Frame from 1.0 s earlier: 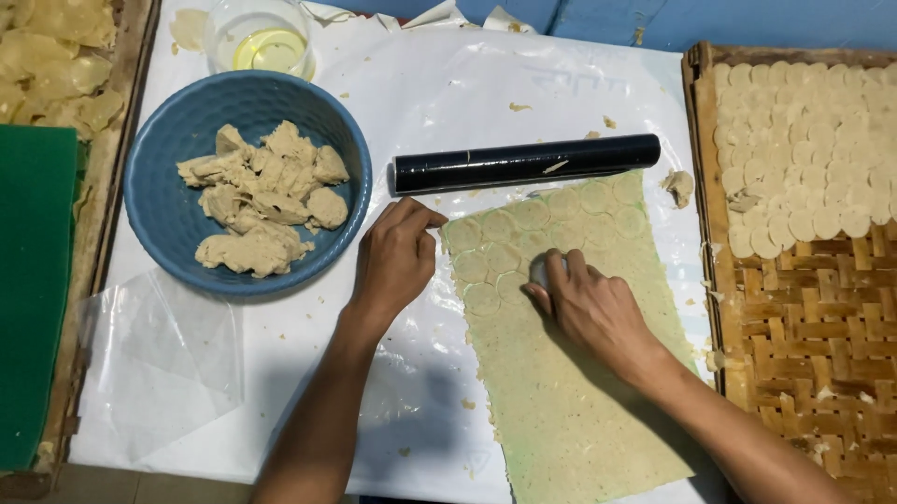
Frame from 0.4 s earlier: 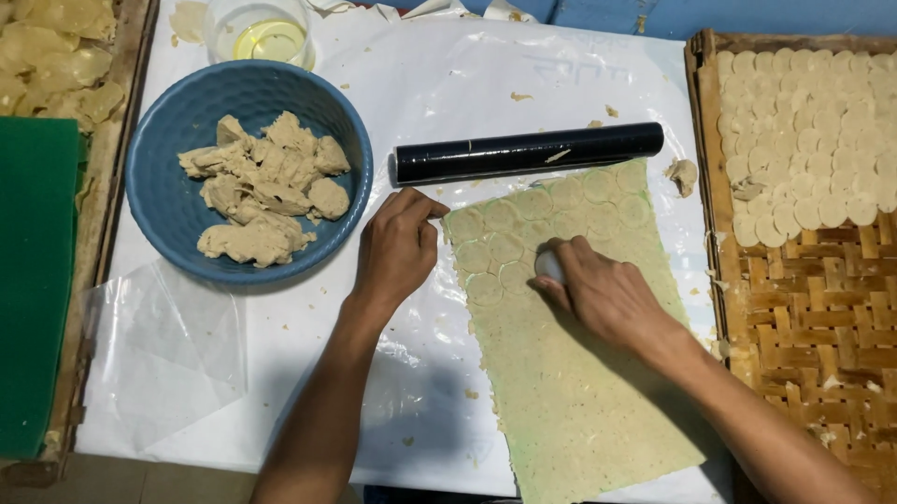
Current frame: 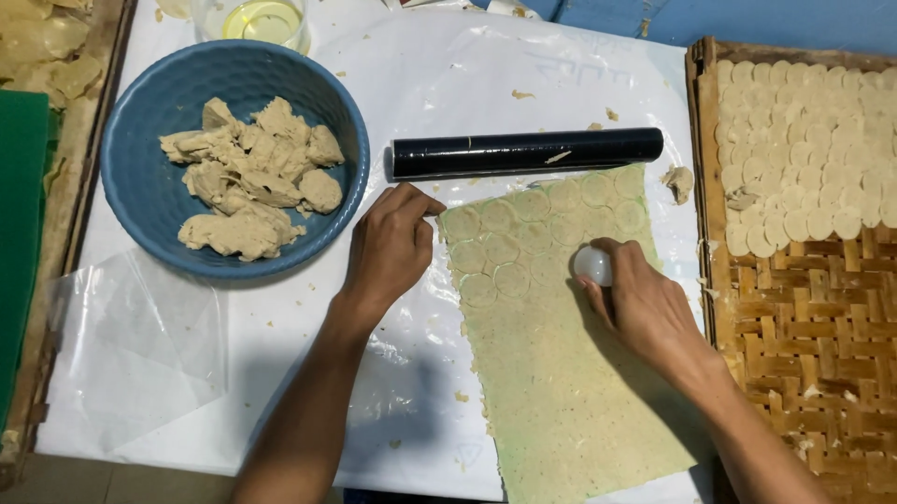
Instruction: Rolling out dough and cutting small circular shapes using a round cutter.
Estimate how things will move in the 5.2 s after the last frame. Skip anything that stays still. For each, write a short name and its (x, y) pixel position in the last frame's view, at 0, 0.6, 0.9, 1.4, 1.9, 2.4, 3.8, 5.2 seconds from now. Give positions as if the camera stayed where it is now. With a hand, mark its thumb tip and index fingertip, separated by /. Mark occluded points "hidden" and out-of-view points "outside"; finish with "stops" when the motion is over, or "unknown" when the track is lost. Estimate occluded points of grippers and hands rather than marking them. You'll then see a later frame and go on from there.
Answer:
small round white cutter: (593, 265) (573, 255) (570, 256) (622, 254) (606, 246) (615, 246) (644, 207) (496, 293)
green sheet with rolled dough: (575, 333) (575, 333) (575, 333) (575, 333) (575, 333) (575, 333) (580, 328) (582, 309)
left hand: (414, 222)/(441, 214) (413, 222)/(438, 214) (410, 222)/(437, 214) (411, 221)/(436, 214) (411, 220)/(437, 213) (408, 221)/(435, 214) (425, 224)/(435, 229) (437, 222)/(453, 194)
right hand: (588, 282)/(599, 245) (560, 267)/(577, 242) (564, 266)/(576, 243) (616, 268)/(627, 236) (600, 249)/(615, 235) (613, 250)/(622, 235) (648, 196)/(646, 185) (484, 309)/(502, 272)

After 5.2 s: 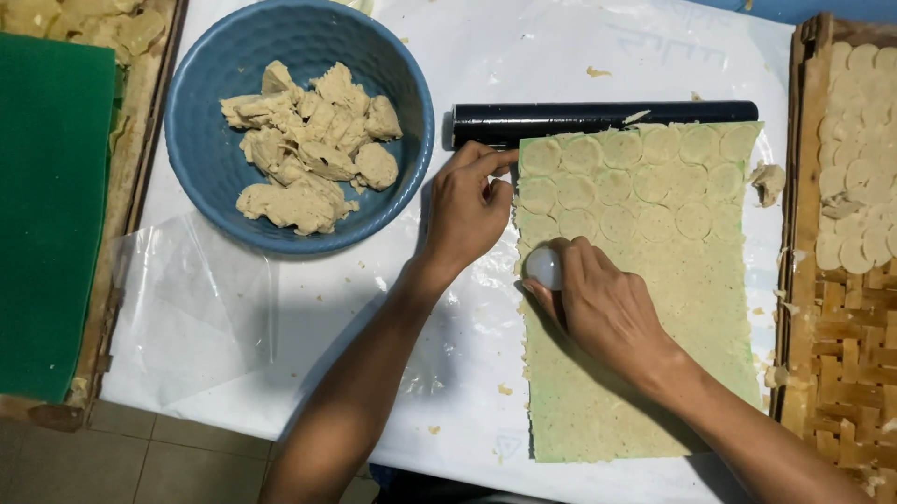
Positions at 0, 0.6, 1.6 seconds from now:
small round white cutter: (545, 266) (533, 259) (582, 264)
left hand: (495, 186)/(516, 158) (496, 183)/(518, 155) (518, 162)/(520, 163)
right hand: (532, 281)/(554, 246) (527, 272)/(552, 241) (574, 277)/(595, 243)

